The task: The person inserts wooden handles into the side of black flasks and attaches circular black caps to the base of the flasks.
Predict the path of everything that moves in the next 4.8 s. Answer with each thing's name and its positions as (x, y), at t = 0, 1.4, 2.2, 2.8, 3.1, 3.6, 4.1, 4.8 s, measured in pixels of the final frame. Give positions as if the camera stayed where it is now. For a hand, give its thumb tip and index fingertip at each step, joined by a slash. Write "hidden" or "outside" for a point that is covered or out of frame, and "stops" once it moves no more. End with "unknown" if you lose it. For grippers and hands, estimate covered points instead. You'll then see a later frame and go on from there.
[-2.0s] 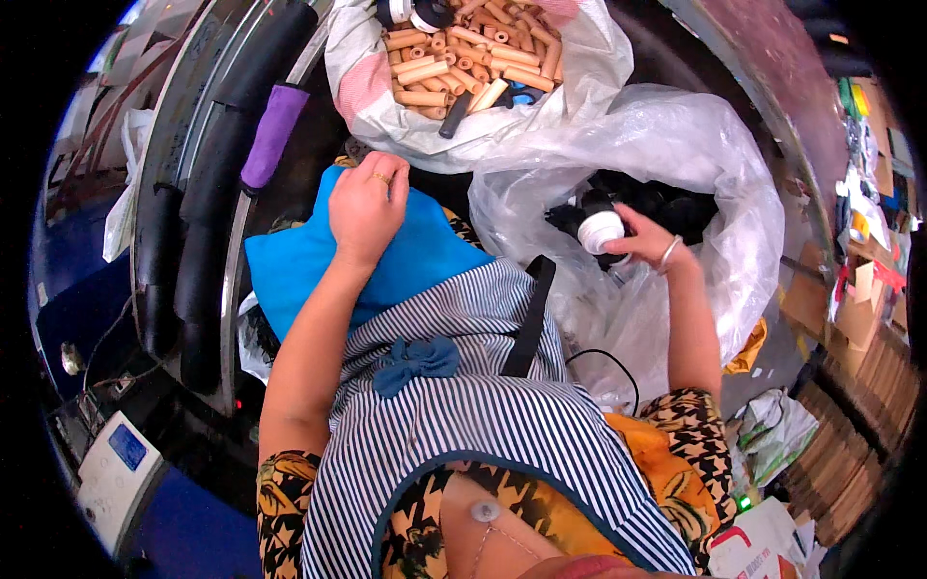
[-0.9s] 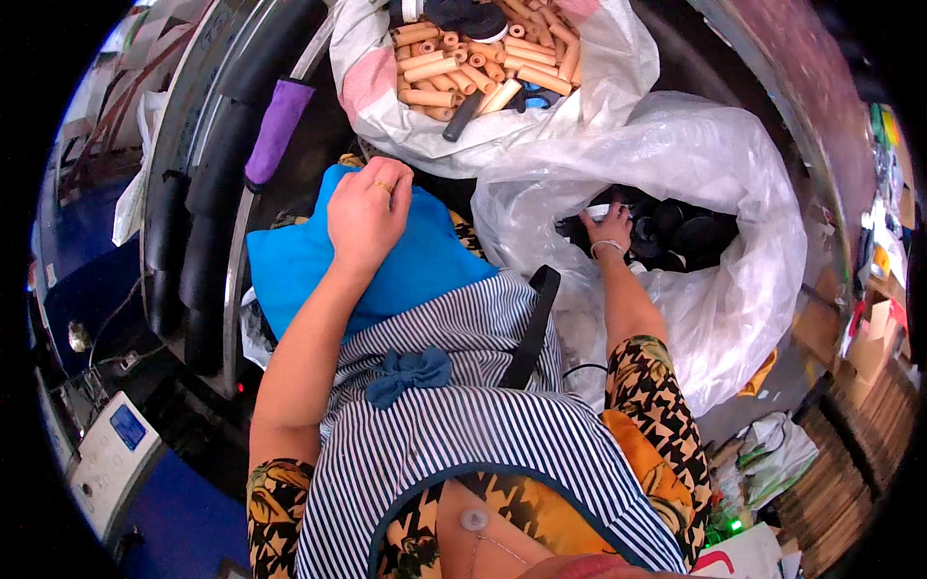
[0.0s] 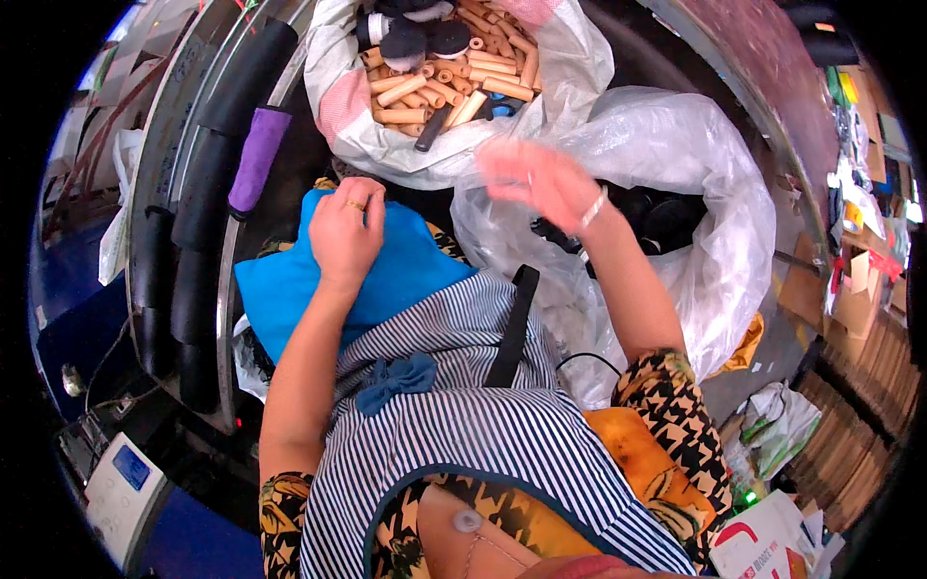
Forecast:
black and white flask lid: hidden (617, 193) (626, 205) (590, 166) (563, 140) (495, 85) hidden hidden
left hand: (380, 194)/(376, 191) (377, 194)/(375, 191) (391, 188)/(391, 184) (383, 189)/(379, 188) (387, 189)/(384, 188) (349, 227)/(342, 218) (358, 416)/(354, 420) (346, 382)/(341, 385)
right hand: (528, 146)/(499, 146) (602, 194)/(639, 188) (642, 194)/(627, 189) (566, 190)/(579, 173) (574, 194)/(585, 175) (512, 117)/(499, 79) (359, 162)/(334, 156) (377, 198)/(353, 189)

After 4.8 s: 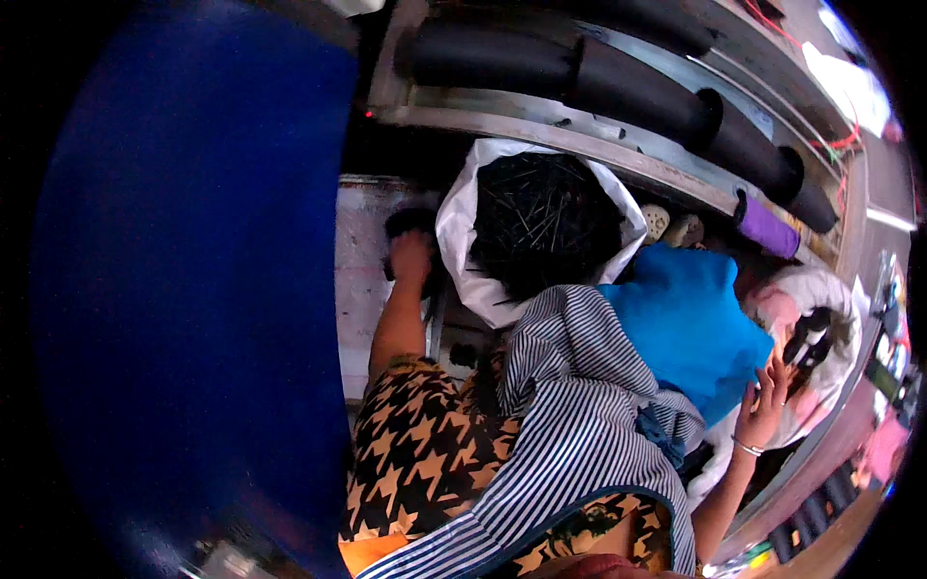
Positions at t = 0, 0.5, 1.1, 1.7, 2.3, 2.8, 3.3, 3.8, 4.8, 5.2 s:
black flask body: (411, 236) (423, 232) (550, 242) (831, 119) (790, 90) (804, 110) stops
black flask body: (652, 20) (652, 20) (652, 20) (652, 20) (652, 20) outside (817, 194) (735, 175) (729, 16) (799, 411)
wooden handle: hidden hidden hidden hidden hidden hidden hidden hidden (786, 381) (820, 413)
left hand: (424, 236)/(416, 228) (356, 248)/(366, 233) (500, 173)/(519, 180) (729, 40)/(735, 38) (753, 63)/(742, 48) outside (790, 114)/(822, 84) (701, 125)/(743, 91) outside (810, 388)/(832, 371)
right hand: (751, 389)/(760, 372) (534, 339)/(520, 299) (561, 322)/(572, 274) (650, 355)/(664, 334) (649, 336)/(663, 317) (652, 331)/(665, 318) (656, 340)/(669, 326) (755, 380)/(764, 374) (777, 395)/(786, 381) (805, 428)/(832, 416)

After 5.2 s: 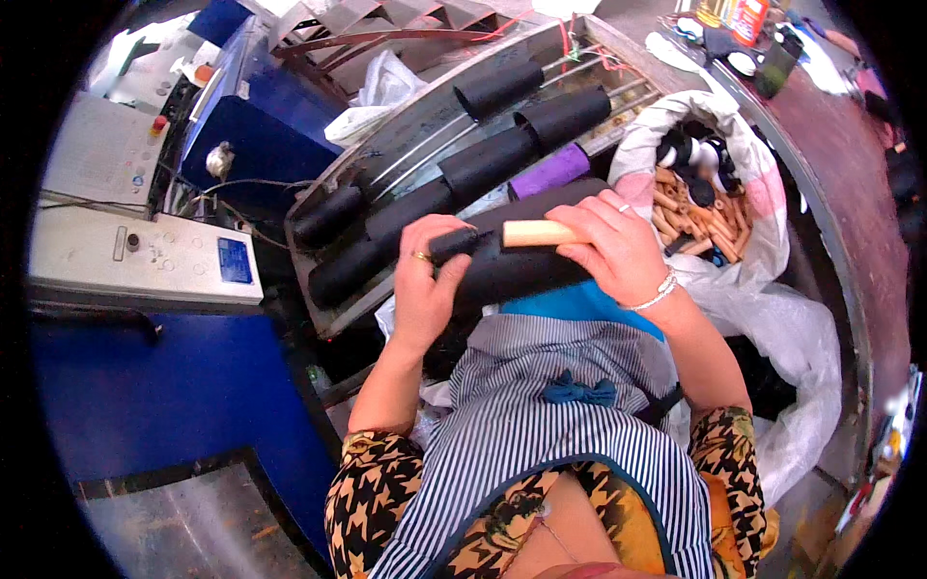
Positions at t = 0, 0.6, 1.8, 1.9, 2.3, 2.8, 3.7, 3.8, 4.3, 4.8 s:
black flask body: (529, 258) (585, 280) (575, 206) (605, 198) (595, 188) (578, 298) (560, 273) (559, 288) (568, 270) (545, 184)
wooden handle: (542, 233) (601, 298) (551, 195) (575, 200) (564, 224) (580, 269) (567, 213) (583, 236) (600, 229) (525, 153)
blue and grey cloth: hidden hidden (695, 246) (639, 229) (609, 210) (645, 278) (718, 253) stops
round black base cap: hidden hidden hidden hidden hidden hidden hidden hidden (735, 362) (638, 307)
left hand: (467, 256)/(459, 234) (559, 304)/(564, 274) (531, 235)/(513, 213) (549, 243)/(533, 219) (542, 277)/(519, 249) (543, 291)/(539, 250) (549, 232)/(548, 226) (566, 248)/(559, 237) (577, 234)/(577, 221) (510, 178)/(507, 164)
right hand: (571, 250)/(566, 213) (622, 297)/(620, 289) (710, 265)/(716, 242) (616, 288)/(619, 265) (585, 282)/(566, 257) (644, 283)/(618, 229) (700, 339)/(698, 341) (716, 362)/(717, 368) (724, 351)/(744, 364) (660, 326)/(677, 299)

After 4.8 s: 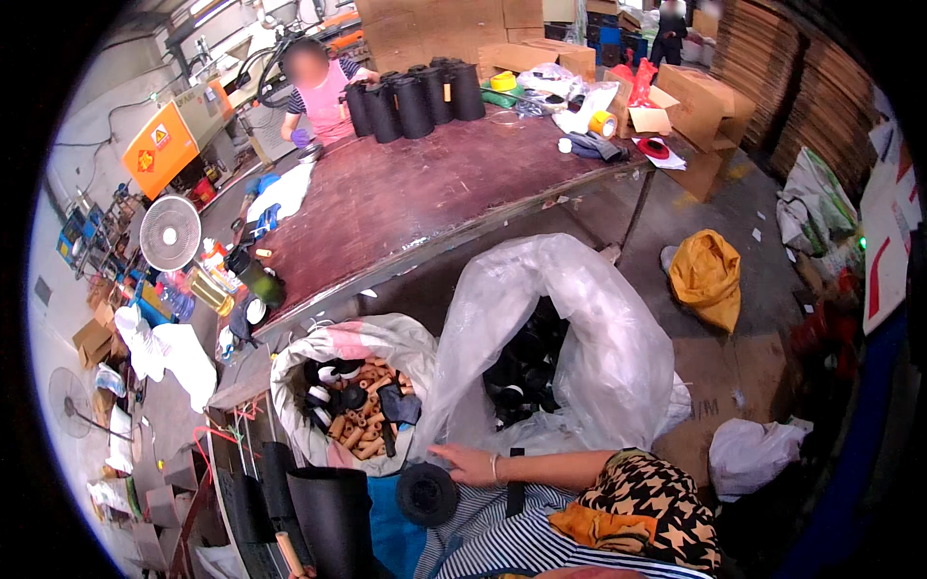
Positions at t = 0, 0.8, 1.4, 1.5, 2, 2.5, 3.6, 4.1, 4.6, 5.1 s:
black flask body: (333, 521) (380, 519) (369, 513) (364, 511) (343, 508) (361, 527) (413, 493) (364, 490) (359, 455) (342, 463)
wooden handle: (288, 553) (323, 553) (309, 535) (306, 535) (297, 537) (308, 511) (384, 521) (349, 535) (360, 504) (358, 508)
round black base cap: (427, 494) (385, 454) (405, 451) (402, 448) (373, 441) (389, 470) (435, 452) hidden hidden hidden
black and white flask lid: hidden hidden hidden hidden hidden hidden hidden (525, 382) (405, 450) (384, 448)
left hand: (304, 570)/(296, 565) (321, 578)/(314, 573) (307, 561)/(301, 553) (304, 560)/(299, 552) (296, 564)/(286, 557) (293, 533)/(306, 532) (388, 546)/(370, 526) (359, 539)/(367, 536) (370, 495)/(379, 490) (368, 495)/(377, 488)
right hand: (447, 475)/(426, 456) (390, 458)/(370, 440) (388, 439)/(374, 426) (392, 430)/(376, 424) (396, 448)/(372, 421) (438, 506)/(394, 478) (464, 417)/(469, 423) (519, 384)/(523, 383) (428, 424)/(405, 408) (406, 442)/(370, 448)

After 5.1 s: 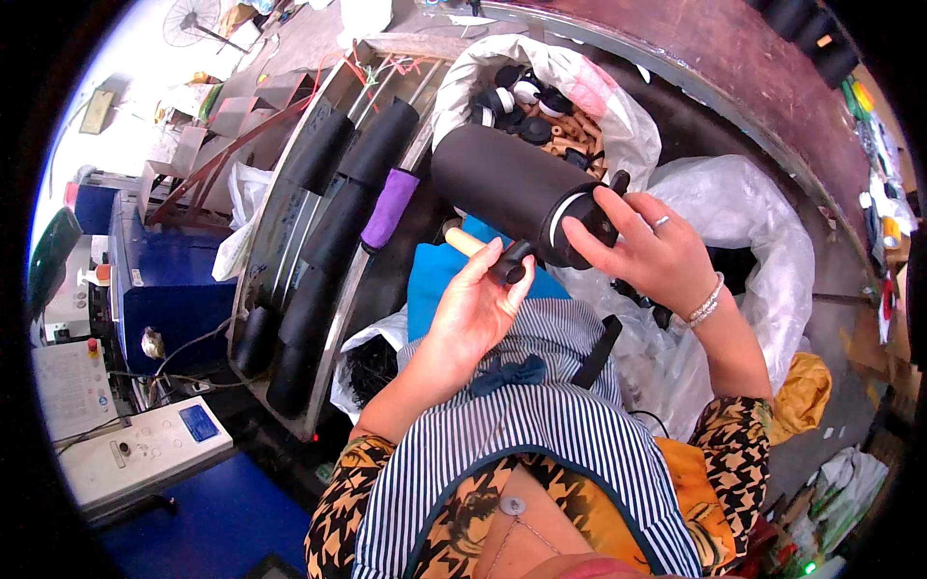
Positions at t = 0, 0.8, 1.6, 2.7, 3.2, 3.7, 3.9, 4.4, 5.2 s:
black flask body: (510, 188) (443, 116) (712, 83) hidden hidden hidden hidden hidden hidden
wooden handle: (466, 243) (453, 230) hidden hidden hidden hidden hidden hidden hidden
black and white flask lid: (582, 226) (582, 176) hidden hidden hidden hidden hidden hidden hidden
black and white flask lid: hidden hidden hidden (669, 329) (669, 326) (590, 179) (535, 132) hidden hidden
handful of black and white lids: hidden hidden hidden hidden hidden hidden hidden (705, 314) (671, 284)
left hand: (493, 241)/(507, 242) (508, 225)/(487, 209) (495, 272)/(498, 265) stops
right hand: (604, 243)/(577, 214) (581, 192)/(559, 181) (751, 27)/(756, 39) (651, 330)/(679, 314) (657, 323)/(685, 313) (604, 204)/(608, 164) (630, 184)/(644, 166) (693, 323)/(723, 311) (654, 288)/(687, 277)

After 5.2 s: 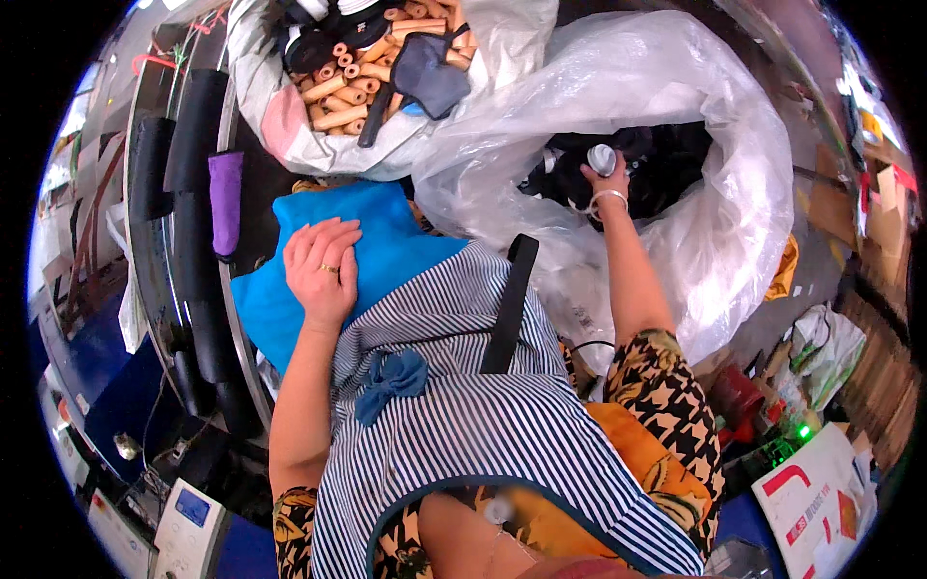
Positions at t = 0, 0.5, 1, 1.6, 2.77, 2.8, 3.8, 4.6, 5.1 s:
large clear plastic bag: (616, 177) (616, 177) (625, 176) (641, 198) (637, 198) (638, 196) (660, 212) (645, 161) (639, 178)
handful of black and white lids: (601, 162) (609, 213) outside hidden hidden hidden hidden hidden hidden
handful of black and white lids: hidden hidden hidden hidden (544, 174) (543, 174) (494, 162) (382, 53) (382, 53)
left hand: (349, 245)/(354, 235) (416, 231)/(386, 202) (466, 188)/(434, 172) (463, 200)/(447, 182) (462, 191)/(446, 172) (463, 191)/(447, 171) (463, 182)/(447, 160) (481, 208)/(467, 182) (492, 190)/(471, 172)
right hand: (581, 170)/(620, 151) (608, 193)/(596, 169) (531, 86)/(533, 111) (517, 207)/(512, 170) (542, 188)/(537, 193) (543, 190)/(540, 190) (580, 153)/(517, 136) (520, 196)/(526, 164) (642, 235)/(614, 193)

